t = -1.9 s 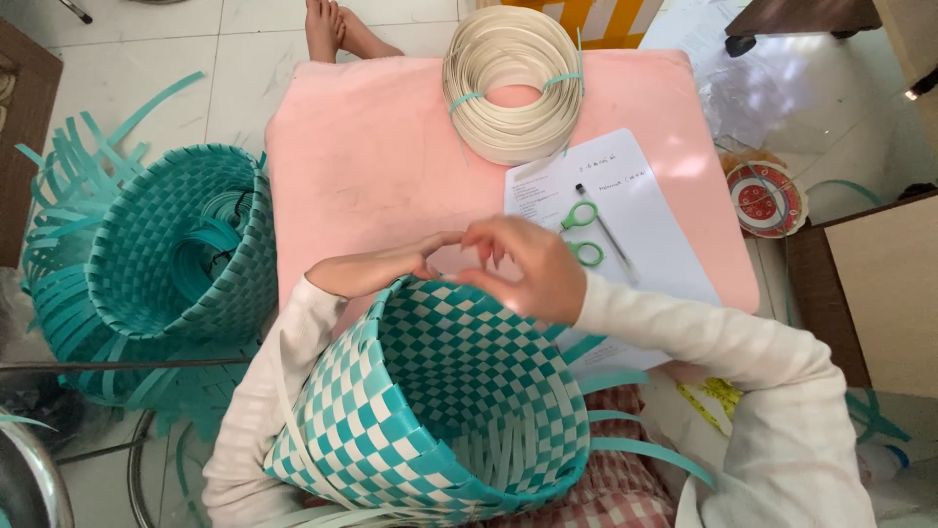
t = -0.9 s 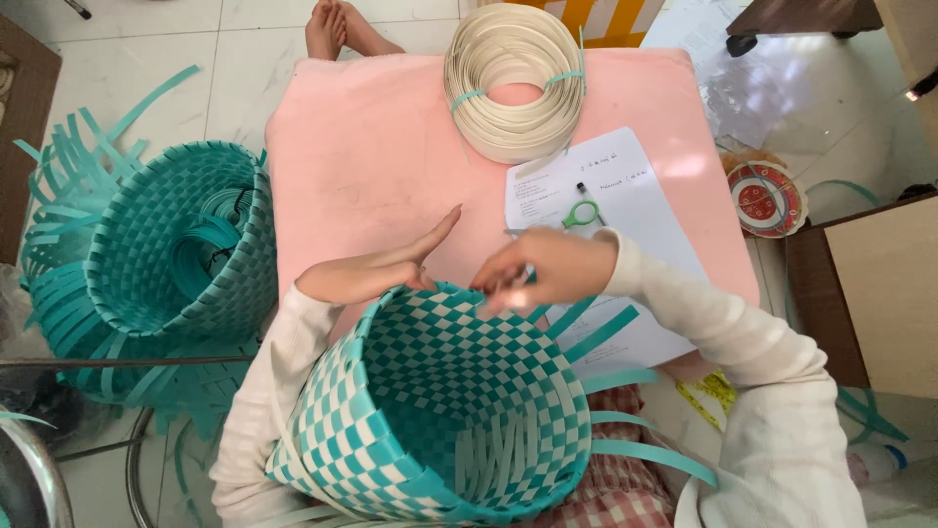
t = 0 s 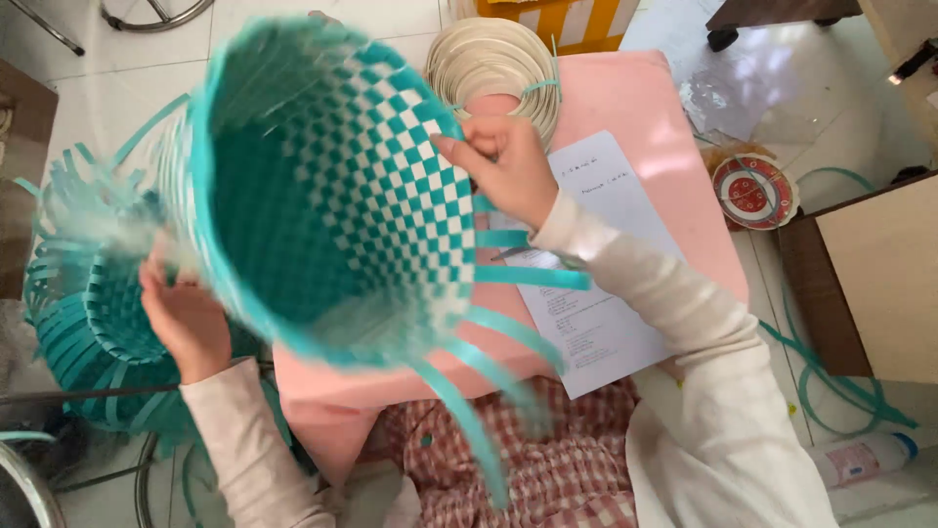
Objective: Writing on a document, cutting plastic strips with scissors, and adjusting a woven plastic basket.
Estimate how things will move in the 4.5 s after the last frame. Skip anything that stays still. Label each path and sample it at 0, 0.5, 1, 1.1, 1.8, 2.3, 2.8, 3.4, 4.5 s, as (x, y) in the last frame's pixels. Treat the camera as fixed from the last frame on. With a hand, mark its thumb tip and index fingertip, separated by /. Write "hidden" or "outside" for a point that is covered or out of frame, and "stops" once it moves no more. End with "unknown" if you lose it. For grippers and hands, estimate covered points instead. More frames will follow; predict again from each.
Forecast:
teal and white checkered woven basket: (325, 194) (286, 116) (264, 98) (258, 96) (242, 96) (255, 100) (249, 108) (250, 98) (269, 98)
white printed paper sheet: (592, 264) (592, 264) (592, 264) (592, 264) (592, 264) (593, 261) (577, 257) (603, 260) (636, 217)
green-handled scissors: (525, 252) (525, 252) (525, 252) (525, 252) (525, 252) (525, 252) (531, 241) (555, 235) (633, 142)
pen with black end: (585, 225) (585, 225) (585, 225) (585, 225) (585, 225) (585, 225) (559, 207) hidden (648, 144)
left hand: (137, 273)/(149, 241) (242, 218)/(213, 188) (214, 174)/(239, 167) (210, 187)/(238, 166) (207, 192)/(231, 163) (213, 191)/(229, 160) (211, 198)/(226, 162) (214, 192)/(230, 163) (224, 200)/(228, 152)
right hand: (443, 144)/(449, 159) (453, 162)/(417, 143) (493, 260)/(485, 183) (562, 427)/(562, 311) (800, 408)/(847, 446) (584, 226)/(578, 173) (559, 199)/(553, 160) (551, 204)/(556, 147) (635, 144)/(650, 109)

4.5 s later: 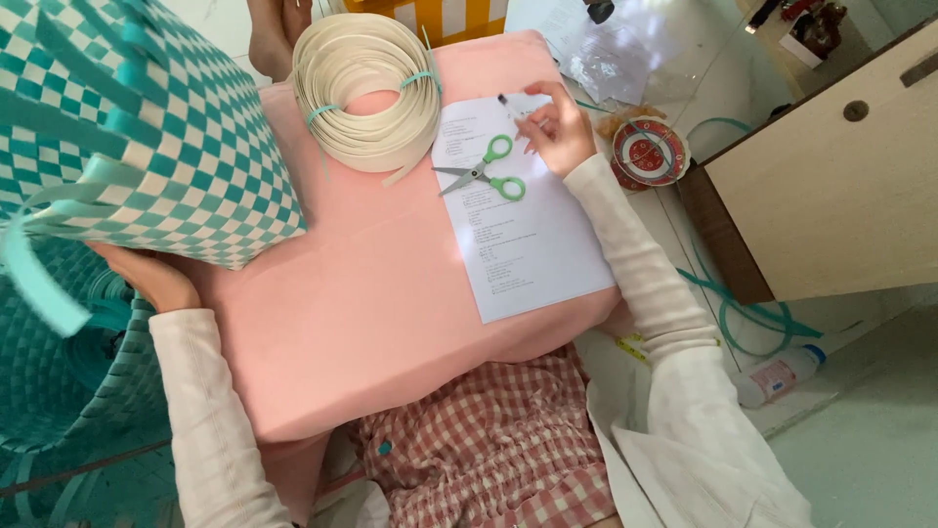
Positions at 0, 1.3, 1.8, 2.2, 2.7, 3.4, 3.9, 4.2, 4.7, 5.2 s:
teal and white checkered woven basket: (129, 132) (114, 130) (127, 116) (241, 104) (230, 112) stops
pen with black end: (525, 126) (620, 108) (617, 111) (597, 111) (595, 111) (556, 257) (694, 236) (647, 138) (599, 132) (597, 141)
left hand: (92, 248)/(90, 196) (246, 206)/(58, 263) (144, 178)/outside (287, 184)/(255, 116) (272, 187)/(255, 126) (495, 299)/(482, 248) (518, 364)/(518, 396) (547, 288)/(525, 270) (567, 266)/(531, 237) (434, 195)/(432, 188)
right hand: (522, 128)/(528, 94) (611, 76)/(577, 88) (599, 82)/(571, 95) (581, 85)/(558, 101) (578, 85)/(558, 100) (496, 264)/(503, 282) (667, 233)/(622, 240) (628, 106)/(598, 128) (534, 146)/(549, 140) (535, 146)/(553, 156)

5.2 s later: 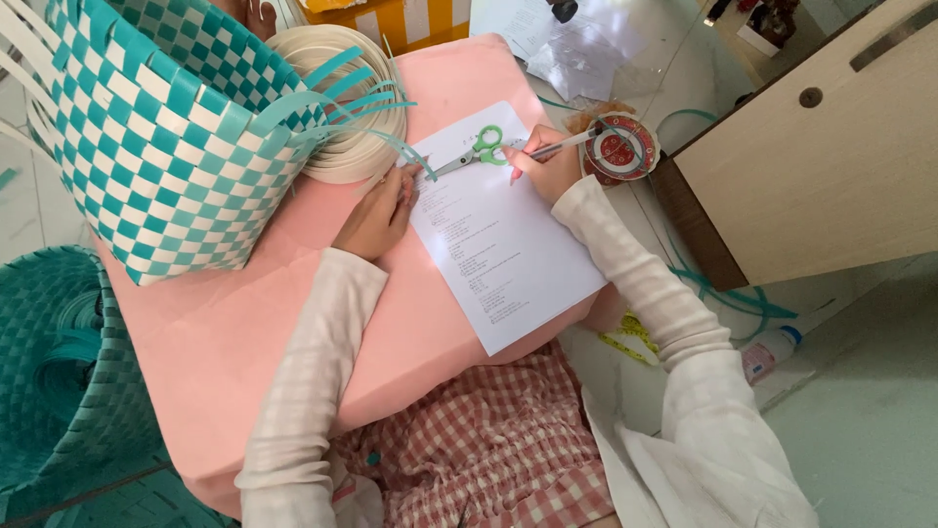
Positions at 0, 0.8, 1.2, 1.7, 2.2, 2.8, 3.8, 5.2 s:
pen with black end: (560, 145) (550, 164) (555, 160) (562, 147) (559, 152) (554, 161) (557, 156) (561, 154)
right hand: (505, 151)/(523, 160) (515, 160)/(531, 173) (518, 157)/(536, 172) (516, 152)/(529, 166) (524, 158)/(527, 111) (521, 159)/(511, 117) stops

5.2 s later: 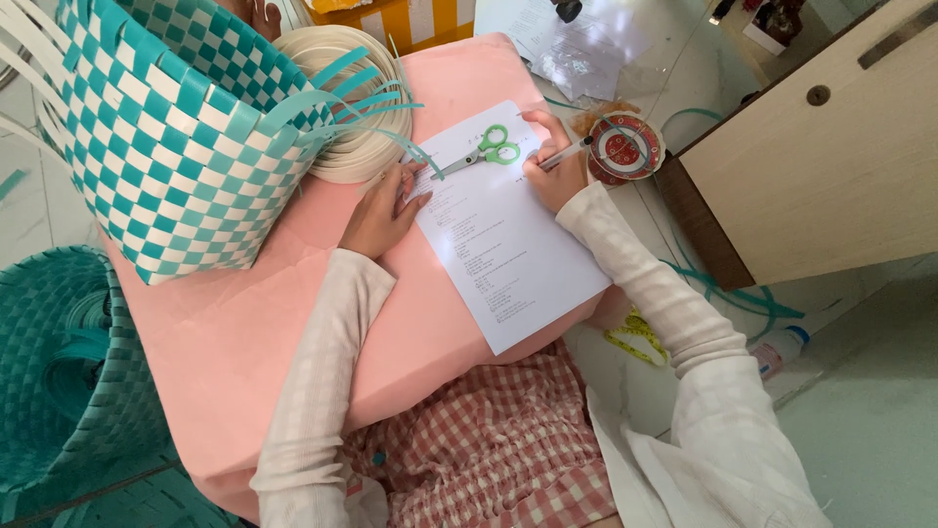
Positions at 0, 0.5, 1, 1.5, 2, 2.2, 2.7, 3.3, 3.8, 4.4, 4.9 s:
pen with black end: (563, 154) (564, 154) (563, 156) (574, 154) (568, 172) (569, 167) (567, 186) stops
right hand: (526, 161)/(519, 114) (528, 160)/(521, 113) (535, 162)/(525, 122) (527, 149)/(549, 116) (511, 182)/(528, 166) (512, 186)/(532, 156) (511, 184)/(546, 193) (507, 182)/(524, 177) (516, 177)/(535, 194) stops

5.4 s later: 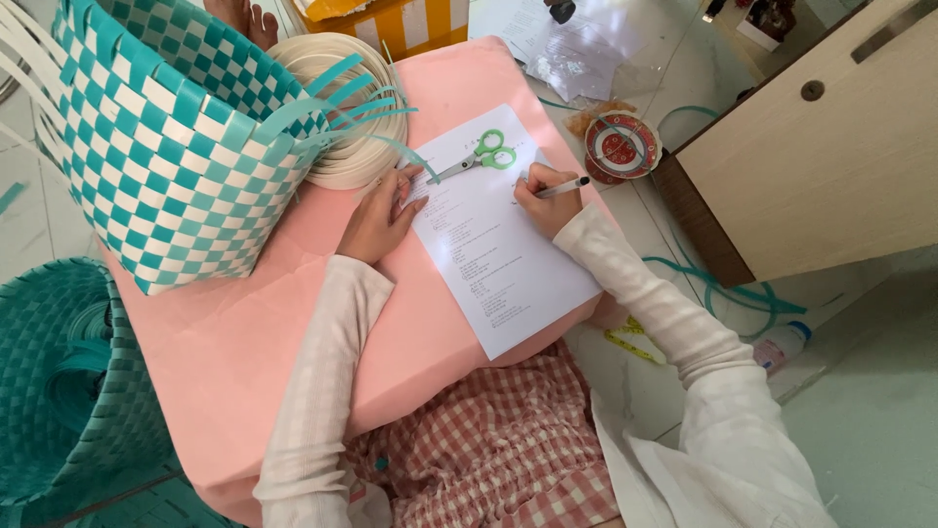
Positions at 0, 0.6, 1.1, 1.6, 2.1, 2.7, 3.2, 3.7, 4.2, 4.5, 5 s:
pen with black end: (557, 189) (565, 182) (562, 185) (564, 185) (571, 180) (572, 180) (570, 182) (571, 182) (573, 180) stops
right hand: (519, 184)/(535, 201) (523, 178)/(539, 195) (523, 178)/(539, 195) (525, 179)/(541, 198) (530, 173)/(545, 192) (533, 173)/(545, 193) (530, 176)/(544, 194) (532, 174)/(545, 192) (535, 175)/(547, 191) stops

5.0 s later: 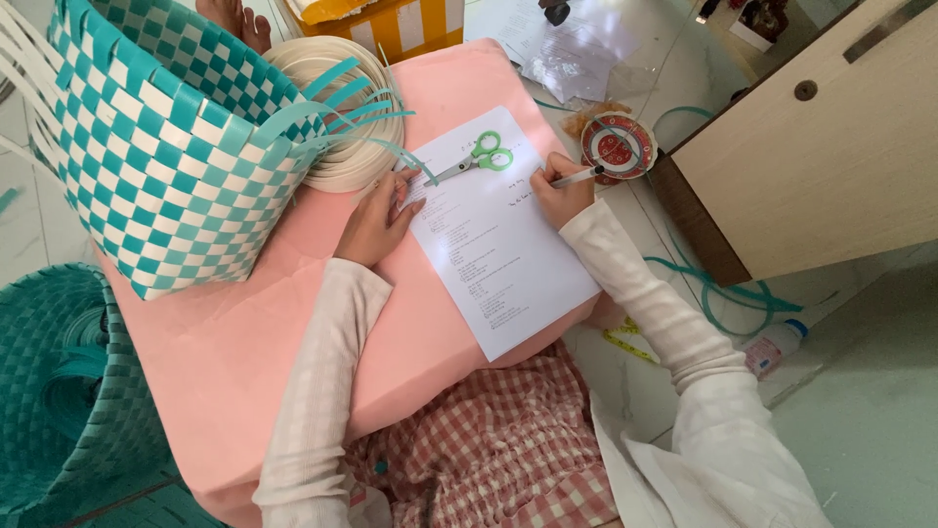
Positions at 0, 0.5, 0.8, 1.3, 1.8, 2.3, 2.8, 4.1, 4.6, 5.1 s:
pen with black end: (575, 177) (576, 177) (576, 177) (586, 174) (582, 174) (585, 173) (587, 174) (594, 197) (585, 209) (581, 213)
left hand: (419, 208)/(400, 205) (416, 208)/(399, 203) (416, 208)/(399, 205) (421, 207)/(403, 201) (421, 208)/(402, 202) (418, 209)/(400, 204) (417, 207)/(399, 203) (583, 296)/(545, 279) (584, 320)/(543, 279) (582, 313)/(543, 279)
right hand: (538, 173)/(548, 188) (541, 173)/(551, 188) (541, 173)/(550, 189) (548, 168)/(556, 183) (545, 170)/(555, 185) (549, 167)/(556, 182) (553, 157)/(558, 178) (535, 195)/(552, 205) (541, 199)/(555, 222) (542, 205)/(558, 224)

